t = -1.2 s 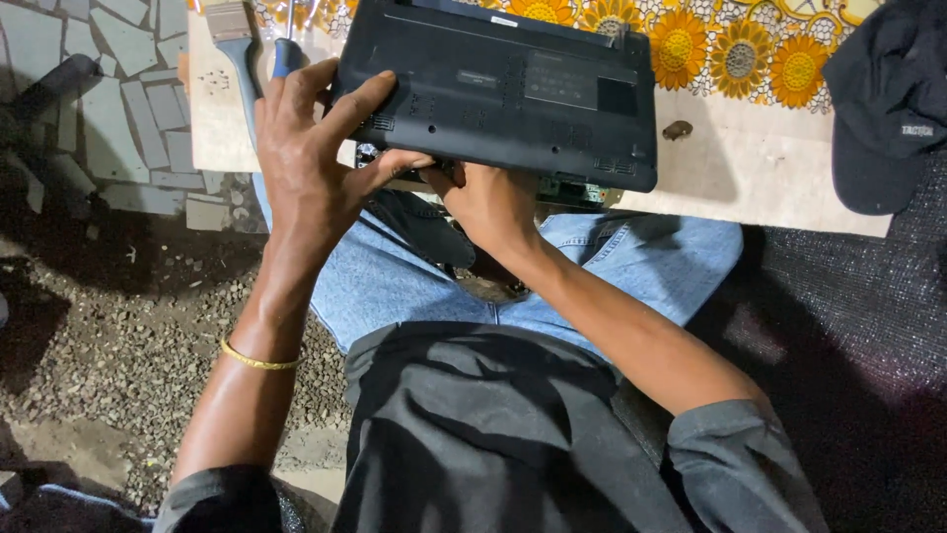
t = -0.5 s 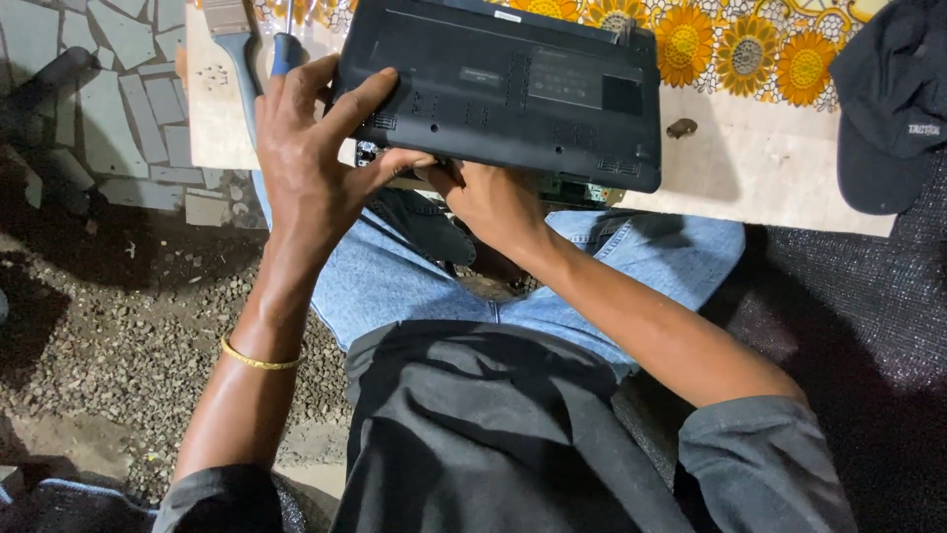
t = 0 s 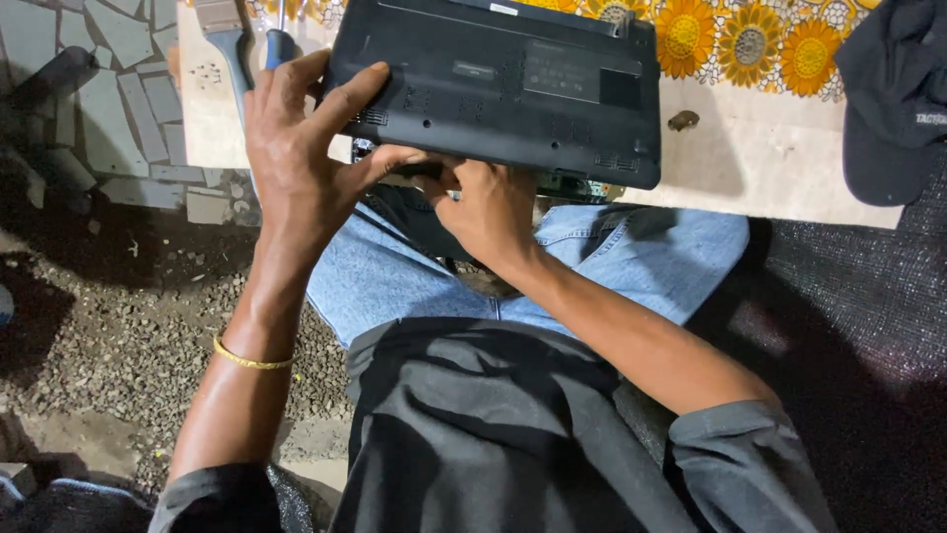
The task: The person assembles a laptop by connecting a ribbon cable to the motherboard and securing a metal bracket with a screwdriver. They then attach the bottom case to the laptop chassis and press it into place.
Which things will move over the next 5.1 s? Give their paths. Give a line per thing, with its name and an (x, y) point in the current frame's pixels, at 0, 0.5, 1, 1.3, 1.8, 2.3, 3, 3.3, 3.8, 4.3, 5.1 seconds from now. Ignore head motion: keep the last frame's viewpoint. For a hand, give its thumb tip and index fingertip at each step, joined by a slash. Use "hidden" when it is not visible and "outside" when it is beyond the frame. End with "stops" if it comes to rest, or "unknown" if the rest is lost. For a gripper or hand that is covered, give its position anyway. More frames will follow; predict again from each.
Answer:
left hand: (420, 153)/(375, 66) (422, 149)/(375, 66) (424, 151)/(377, 65) (421, 151)/(376, 67) (425, 151)/(377, 67) (426, 151)/(378, 67) (426, 141)/(379, 55) (428, 139)/(379, 50) (414, 167)/(389, 104) (417, 171)/(391, 113) (395, 119)/(333, 63)
right hand: (425, 178)/(446, 186) (420, 155)/(448, 173) (423, 164)/(437, 177) (425, 168)/(436, 178) (424, 150)/(447, 137) (455, 168)/(486, 187) (447, 168)/(448, 145) (623, 187)/(628, 192) (607, 171)/(627, 151) (603, 173)/(623, 152) (601, 173)/(608, 152)

